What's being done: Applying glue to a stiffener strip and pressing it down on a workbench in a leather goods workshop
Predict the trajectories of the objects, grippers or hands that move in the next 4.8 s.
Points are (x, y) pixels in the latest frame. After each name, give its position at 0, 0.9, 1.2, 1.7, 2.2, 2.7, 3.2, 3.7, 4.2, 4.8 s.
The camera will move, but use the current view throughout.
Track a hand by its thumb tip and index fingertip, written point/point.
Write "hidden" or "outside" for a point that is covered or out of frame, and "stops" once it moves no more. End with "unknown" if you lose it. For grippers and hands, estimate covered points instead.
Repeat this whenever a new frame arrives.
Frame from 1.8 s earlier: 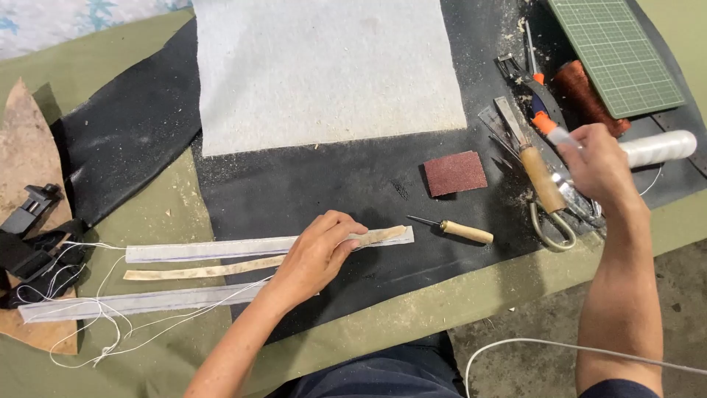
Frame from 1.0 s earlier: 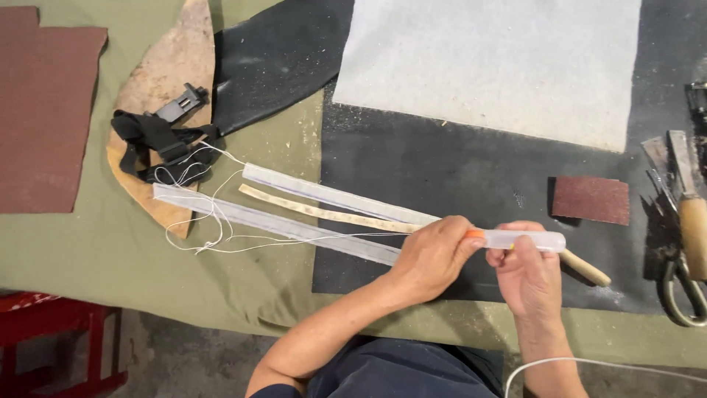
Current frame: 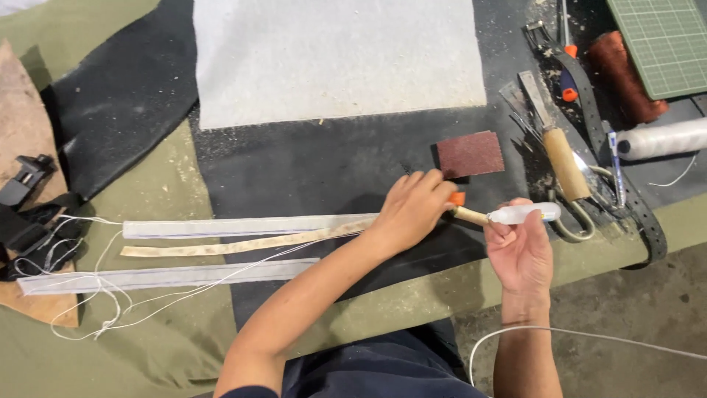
small translucent glue bottle: (526, 213) (467, 218) (444, 218) (438, 221) (429, 220) (446, 221) (453, 221) (453, 220) (454, 223) (437, 221)
narrow tan stiffener strip: (276, 241) (264, 250) (238, 262) (241, 268) (242, 268) (241, 269) (242, 267) stops
left hand: (453, 205)/(447, 193) (387, 231)/(388, 215) (359, 228)/(360, 210) (359, 224)/(359, 217) (359, 224)/(358, 218) (359, 226)/(359, 217) (358, 226)/(359, 216) (344, 236)/(348, 220) (344, 239)/(346, 219) (338, 232)/(347, 226)
right hand: (537, 213)/(516, 204) (444, 211)/(454, 210) (413, 216)/(427, 214) (408, 220)/(418, 220) (401, 217)/(409, 219) (420, 215)/(427, 220) (427, 217)/(435, 219) (426, 216)/(436, 217) (426, 218)/(435, 218) (407, 219)/(420, 216)

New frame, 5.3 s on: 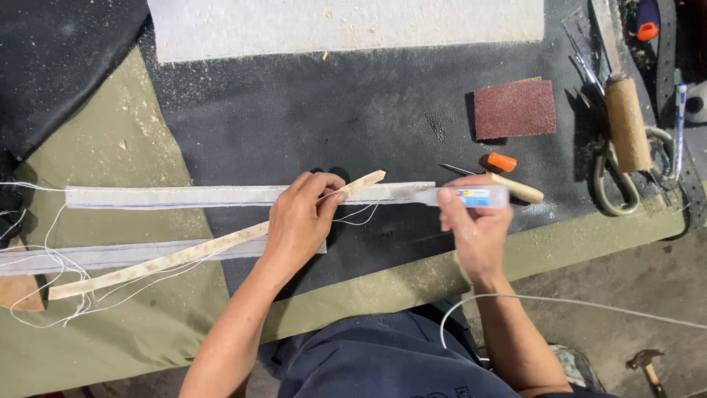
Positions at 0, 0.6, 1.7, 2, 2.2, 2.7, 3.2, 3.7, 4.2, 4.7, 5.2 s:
small translucent glue bottle: (470, 197) (438, 201) (473, 198) (525, 201) (520, 197) (452, 204) (450, 209) (449, 210) (451, 208) (453, 208) (454, 219)
narrow tan stiffener strip: (224, 242) (218, 246) (220, 248) (235, 234) (257, 214) (266, 207) (262, 208) stops
left hand: (338, 195)/(344, 186) (340, 195)/(341, 189) (341, 197)/(341, 193) (362, 205)/(366, 198) (382, 195)/(387, 197) (390, 196)/(392, 193) (389, 194)/(391, 194) (385, 194)/(387, 193) (385, 195)/(388, 188) (381, 192)/(387, 185) (379, 192)/(388, 184)
right hand: (442, 192)/(447, 189) (408, 196)/(418, 192) (443, 193)/(451, 189) (503, 193)/(503, 190) (485, 193)/(494, 187) (439, 198)/(432, 185) (438, 200)/(435, 190) (436, 200)/(436, 196) (435, 196)/(434, 190) (436, 195)/(433, 187) (437, 208)/(428, 193)

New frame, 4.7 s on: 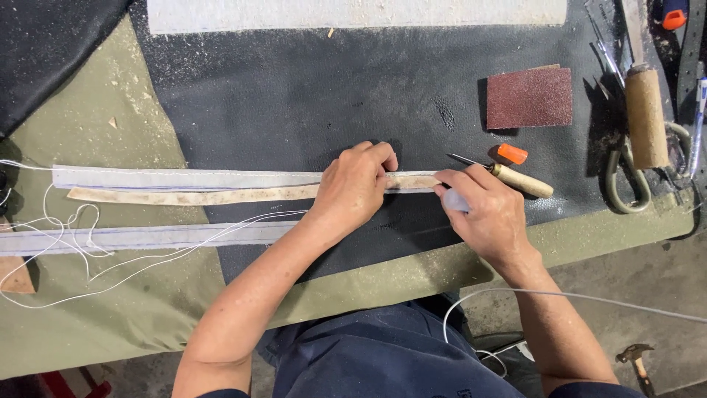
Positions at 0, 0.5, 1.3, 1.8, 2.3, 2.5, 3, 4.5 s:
small translucent glue bottle: (456, 200) (457, 211) (455, 215) (455, 215) (455, 215) (454, 215) (455, 215) (506, 213)
left hand: (382, 181)/(389, 174) (380, 180)/(390, 172) (398, 212)/(406, 196) (420, 239)/(424, 199) (419, 238)/(426, 200) (420, 239)/(428, 202) (415, 241)/(419, 201) (411, 191)/(414, 181)
right hand: (440, 186)/(436, 177) (440, 199)/(431, 183) (444, 202)/(430, 184) (443, 204)/(429, 183) (443, 204)/(430, 183) (444, 205)/(430, 184) (443, 206)/(432, 183) (471, 205)/(472, 186)

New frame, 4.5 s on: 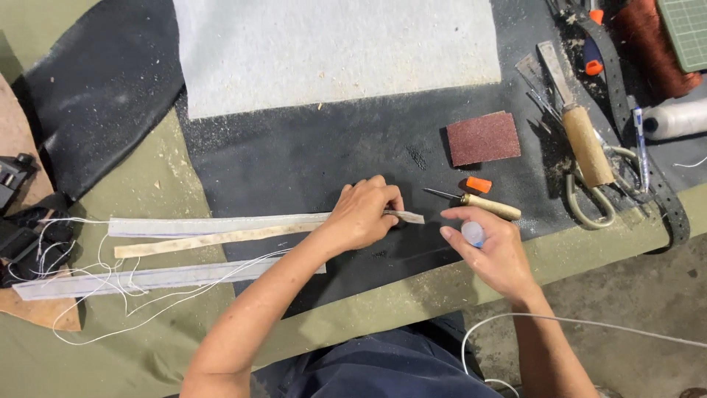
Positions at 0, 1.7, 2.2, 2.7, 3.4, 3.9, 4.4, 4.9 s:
small translucent glue bottle: (473, 233) (421, 209) (581, 235) (706, 256) (396, 241) (517, 262) (604, 258) (408, 243)
narrow tan stiffener strip: (265, 232) (169, 141) (324, 245) (345, 237) (318, 242) (369, 233) stops
white fabric strip with blue lines: (265, 222) (207, 128) (338, 241) (342, 229) (311, 239) (358, 234) (382, 225) (368, 230)
long white thread: (127, 296) (246, 289) (327, 291) (421, 293) (421, 293) (421, 293) (535, 271) (546, 239)
right hand: (443, 229)/(441, 213) (390, 245)/(393, 243) unknown

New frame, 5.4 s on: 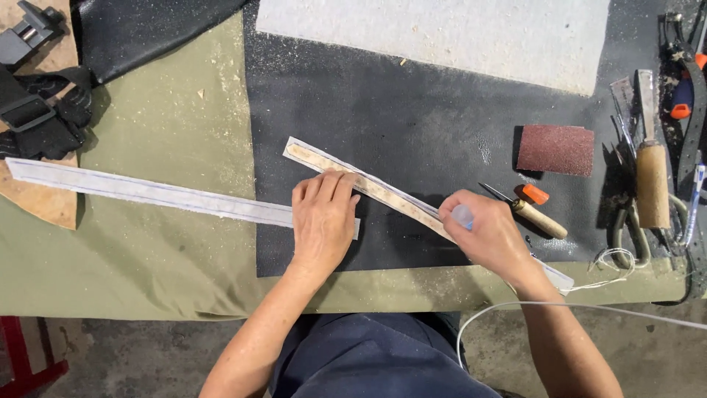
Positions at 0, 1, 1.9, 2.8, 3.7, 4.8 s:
small translucent glue bottle: (463, 217) hidden (382, 169) (395, 162) (379, 151) hidden
narrow tan stiffener strip: (420, 216) (431, 217) (383, 196) (394, 201) (395, 204) (427, 217)
white fabric strip with blue lines: (425, 210) (438, 212) (387, 193) (399, 198) (399, 200) (434, 212)
long white thread: (611, 263) (588, 181) (532, 180) (545, 187) (553, 192) hidden
left hand: (356, 198)/(356, 179) (361, 197)/(364, 180) (353, 194)/(353, 188) (355, 191)/(348, 171) (349, 195)/(344, 168) (352, 190)/(350, 173)
right hand: (442, 217)/(445, 217) outside (371, 168)/(369, 163) (376, 169)/(369, 155) (360, 161)/(360, 154) unknown

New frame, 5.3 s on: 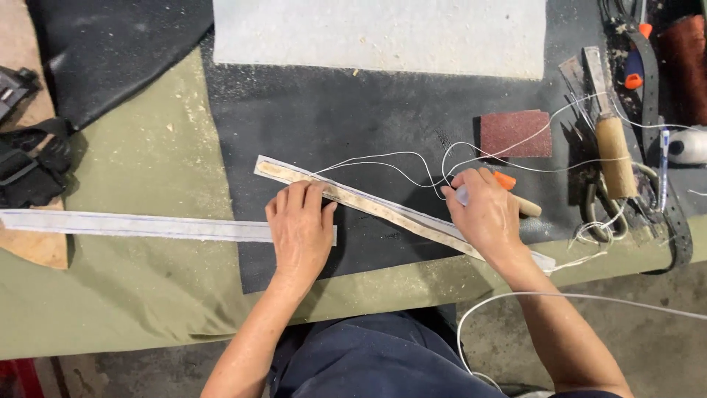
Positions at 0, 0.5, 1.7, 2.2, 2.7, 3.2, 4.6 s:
small translucent glue bottle: (462, 195) (477, 243) (384, 172) (358, 183) (348, 194) (340, 194) (366, 202)
narrow tan stiffener strip: (398, 219) (397, 219) (388, 225) (138, 138) (163, 156) stops
white fabric strip with blue lines: (404, 213) (404, 218) (373, 244) (278, 225) stops
long white thread: (458, 164) (475, 152) stops
left hand: (331, 208)/(325, 191) (330, 203)/(326, 191) (308, 193)/(318, 186) (283, 170)/(297, 201) (276, 163)/(292, 189) (273, 159)/(293, 178) (271, 161)/(292, 178)
right hand: (447, 194)/(455, 189) (455, 247)/(461, 230) (394, 123)/(368, 148) (338, 192)/(347, 174) (330, 201)/(326, 190) (328, 199)/(321, 192) (347, 206)/(342, 199)

